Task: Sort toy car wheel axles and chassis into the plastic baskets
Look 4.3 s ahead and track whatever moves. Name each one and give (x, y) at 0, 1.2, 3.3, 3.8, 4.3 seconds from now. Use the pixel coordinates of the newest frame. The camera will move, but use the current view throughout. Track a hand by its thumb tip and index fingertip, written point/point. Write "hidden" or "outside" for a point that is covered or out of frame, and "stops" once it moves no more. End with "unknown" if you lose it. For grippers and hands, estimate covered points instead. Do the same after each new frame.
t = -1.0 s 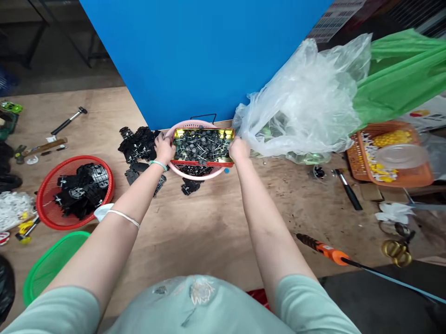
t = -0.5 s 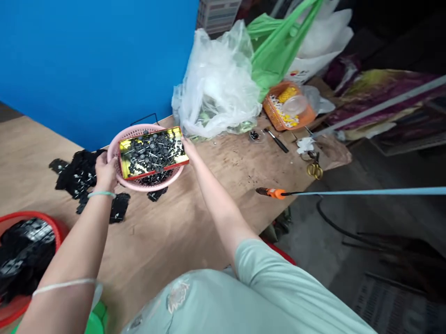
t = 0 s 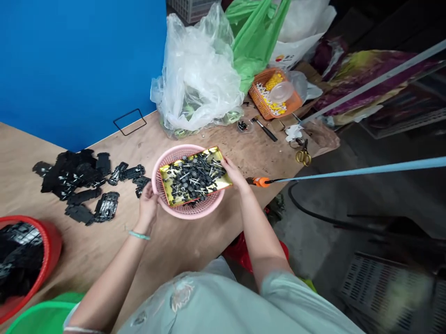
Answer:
pink round basket: (190, 183) (179, 218) (188, 195) (220, 151) (226, 144)
gold tin tray of wheel axles: (195, 176) (189, 210) (203, 185) (225, 135) (218, 140)
left hand: (159, 192)/(153, 182) (160, 220)/(159, 218) (183, 164)/(174, 169) (200, 137)/(197, 142) (150, 221)/(137, 216)

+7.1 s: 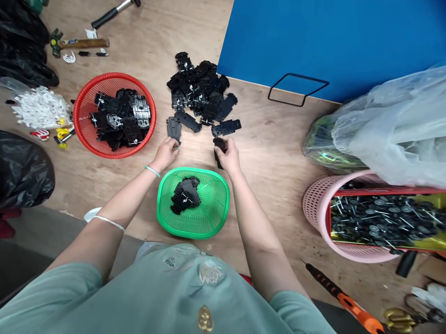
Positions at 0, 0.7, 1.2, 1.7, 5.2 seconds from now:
left hand: (177, 150)/(179, 147) (193, 150)/(194, 148) (183, 151)/(184, 149) (163, 155)/(163, 155) unknown
right hand: (214, 149)/(218, 142) (221, 143)/(218, 143) (193, 148)/(192, 147) (179, 150)/(175, 149) (240, 223)/(239, 217)

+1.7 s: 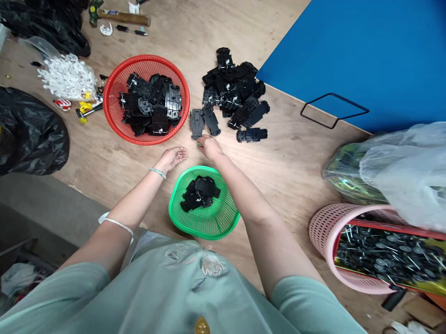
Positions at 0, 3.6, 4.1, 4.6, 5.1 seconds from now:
black toy car chassis: (197, 123) (197, 123) (197, 123) (208, 130) (227, 141)
black toy car chassis: (211, 122) (211, 122) (211, 122) (211, 122) (232, 133)
black toy car chassis: (252, 135) (252, 135) (252, 135) (250, 136) (240, 136)
right hand: (199, 147)/(195, 145) (250, 231)/(250, 225) (241, 113)/(244, 115) (251, 133)/(254, 137) (235, 142)/(235, 132)

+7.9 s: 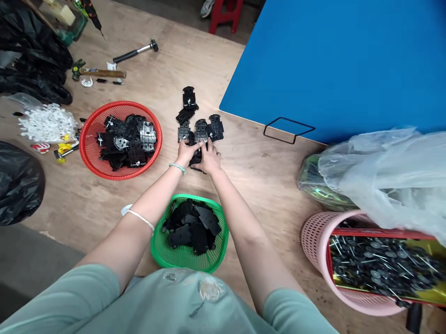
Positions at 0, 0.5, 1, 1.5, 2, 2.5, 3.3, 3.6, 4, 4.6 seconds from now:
bunch of black toy car chassis: (197, 148) (199, 161) (188, 225) (191, 228) hidden hidden hidden hidden hidden hidden
black toy car chassis: (216, 127) (216, 127) (216, 127) (220, 138) (215, 140) (207, 182) (204, 168) (222, 197) (186, 239) hidden
black toy car chassis: (184, 134) (184, 134) (184, 134) (191, 130) (193, 134) (179, 172) (182, 184) (168, 171) (172, 219) hidden
black toy car chassis: hidden hidden (202, 165) (202, 165) (202, 165) (202, 165) (196, 156) (228, 174) (182, 214) hidden
left hand: (202, 143)/(192, 141) (194, 156)/(192, 149) (175, 232)/(174, 218) (194, 134)/(193, 126) (195, 140)/(196, 130) (176, 180)/(175, 171) (178, 190)/(178, 185) (171, 183)/(168, 171) (176, 224)/(166, 205) (180, 231)/(171, 206)
right hand: (193, 167)/(200, 140) (203, 176)/(200, 158) (185, 254)/(190, 234) (212, 144)/(222, 138) (212, 146)/(215, 134) (212, 185)/(210, 180) (197, 169)/(201, 156) (215, 189)/(226, 175) (186, 224)/(197, 205) (194, 224)/(203, 208)

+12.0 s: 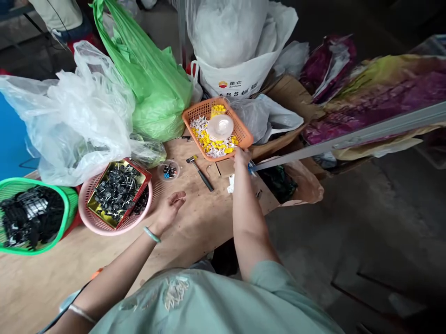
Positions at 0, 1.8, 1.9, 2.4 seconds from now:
orange basket of yellow and white parts: (217, 129) (190, 222) (190, 220) (192, 214)
left hand: (187, 199)/(186, 194) (167, 231)/(161, 219) (169, 226)/(162, 216) (182, 186)/(179, 179)
right hand: (235, 146)/(235, 144) (218, 196)/(214, 189) (217, 195)/(215, 188) (199, 152)/(195, 149)

